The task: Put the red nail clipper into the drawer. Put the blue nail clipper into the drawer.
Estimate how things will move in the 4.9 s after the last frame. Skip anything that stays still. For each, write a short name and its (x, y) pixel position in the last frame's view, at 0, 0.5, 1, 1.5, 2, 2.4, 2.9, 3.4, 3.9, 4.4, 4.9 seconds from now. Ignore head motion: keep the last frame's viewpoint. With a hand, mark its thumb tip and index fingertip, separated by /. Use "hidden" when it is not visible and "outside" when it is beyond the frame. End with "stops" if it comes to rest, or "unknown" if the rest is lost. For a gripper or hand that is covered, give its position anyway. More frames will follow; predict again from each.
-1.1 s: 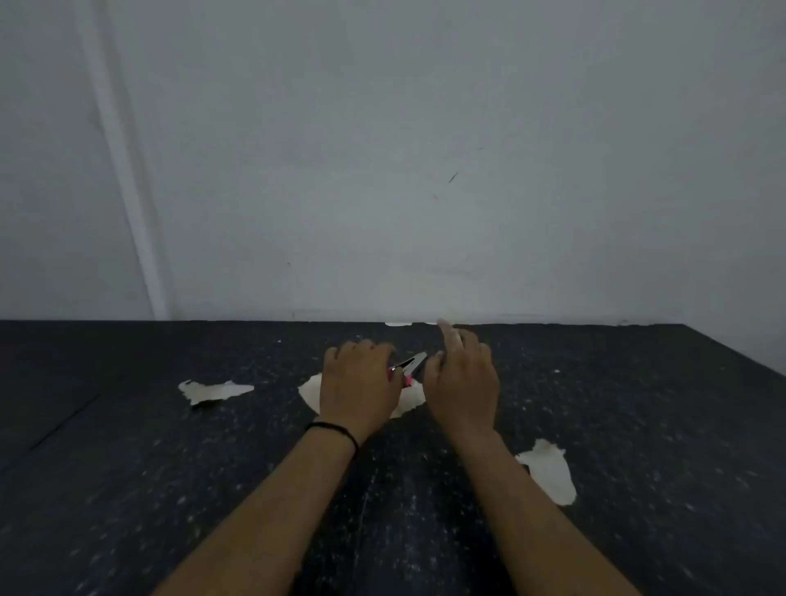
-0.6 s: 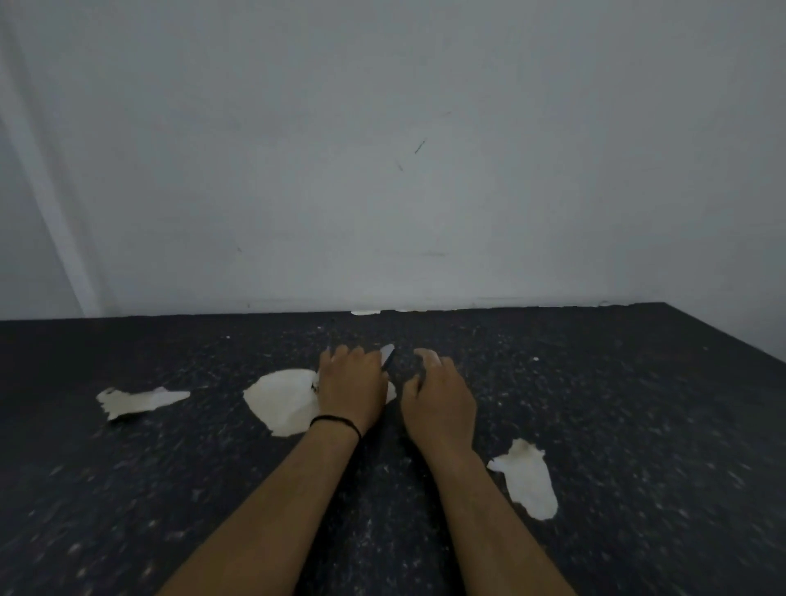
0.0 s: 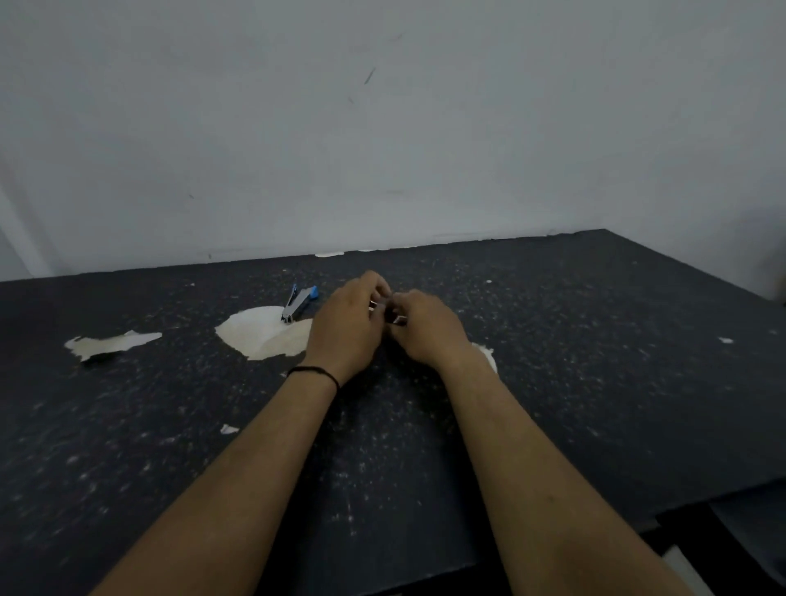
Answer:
red nail clipper: (387, 311) (638, 371) outside outside outside outside outside stops
blue nail clipper: (298, 304) (298, 304) (298, 304) (298, 304) (298, 304) (298, 304) (298, 304) (300, 301) (302, 299) (329, 281) (548, 322)
left hand: (388, 309)/(392, 297) (612, 394)/(596, 332) (739, 430)/(700, 393) (744, 438)/(715, 403) (744, 438)/(717, 403) (738, 435)/(713, 407) (505, 330)/(492, 324) (308, 309)/(302, 305) (297, 303)/(292, 300) (333, 280)/(327, 262) (536, 308)/(545, 297)
right hand: (396, 324)/(392, 314) (652, 383)/(651, 380) outside outside outside outside (565, 308)/(569, 291) (350, 287)/(354, 286) (336, 307)/(344, 295) (342, 294)/(341, 294) (557, 337)/(552, 362)

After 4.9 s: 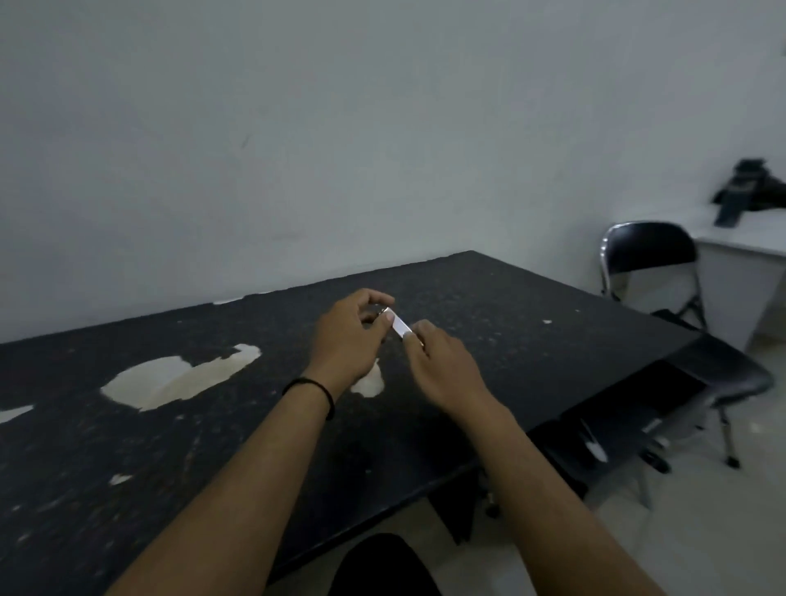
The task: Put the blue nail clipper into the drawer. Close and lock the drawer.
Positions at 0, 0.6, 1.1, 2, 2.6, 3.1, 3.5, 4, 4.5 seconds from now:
blue nail clipper: (399, 324) (592, 380) (637, 418) (626, 439) (626, 439) (626, 439) hidden hidden hidden
dark desk drawer: (620, 426) (620, 426) (620, 426) (620, 426) (656, 432) (638, 438) (615, 431) (581, 417) (570, 413)
black-headed drawer key: (655, 461) hidden hidden hidden (672, 461) (657, 456) (630, 426) (592, 405) (584, 399)
left hand: (389, 315)/(394, 305) (567, 367)/(558, 344) (590, 393)/(575, 382) (615, 420)/(578, 374) (618, 478)/(613, 467) (600, 521)/(596, 535) (588, 501)/(582, 458) (546, 496)/(541, 443) (530, 477)/(523, 437)
right hand: (407, 335)/(406, 354) (588, 384)/(593, 380) (631, 425)/(645, 443) (666, 440)/(678, 421) (667, 470)/(679, 454) (661, 469)/(662, 463) (624, 434)/(626, 431) (593, 413)/(593, 408) (578, 400)/(577, 396)

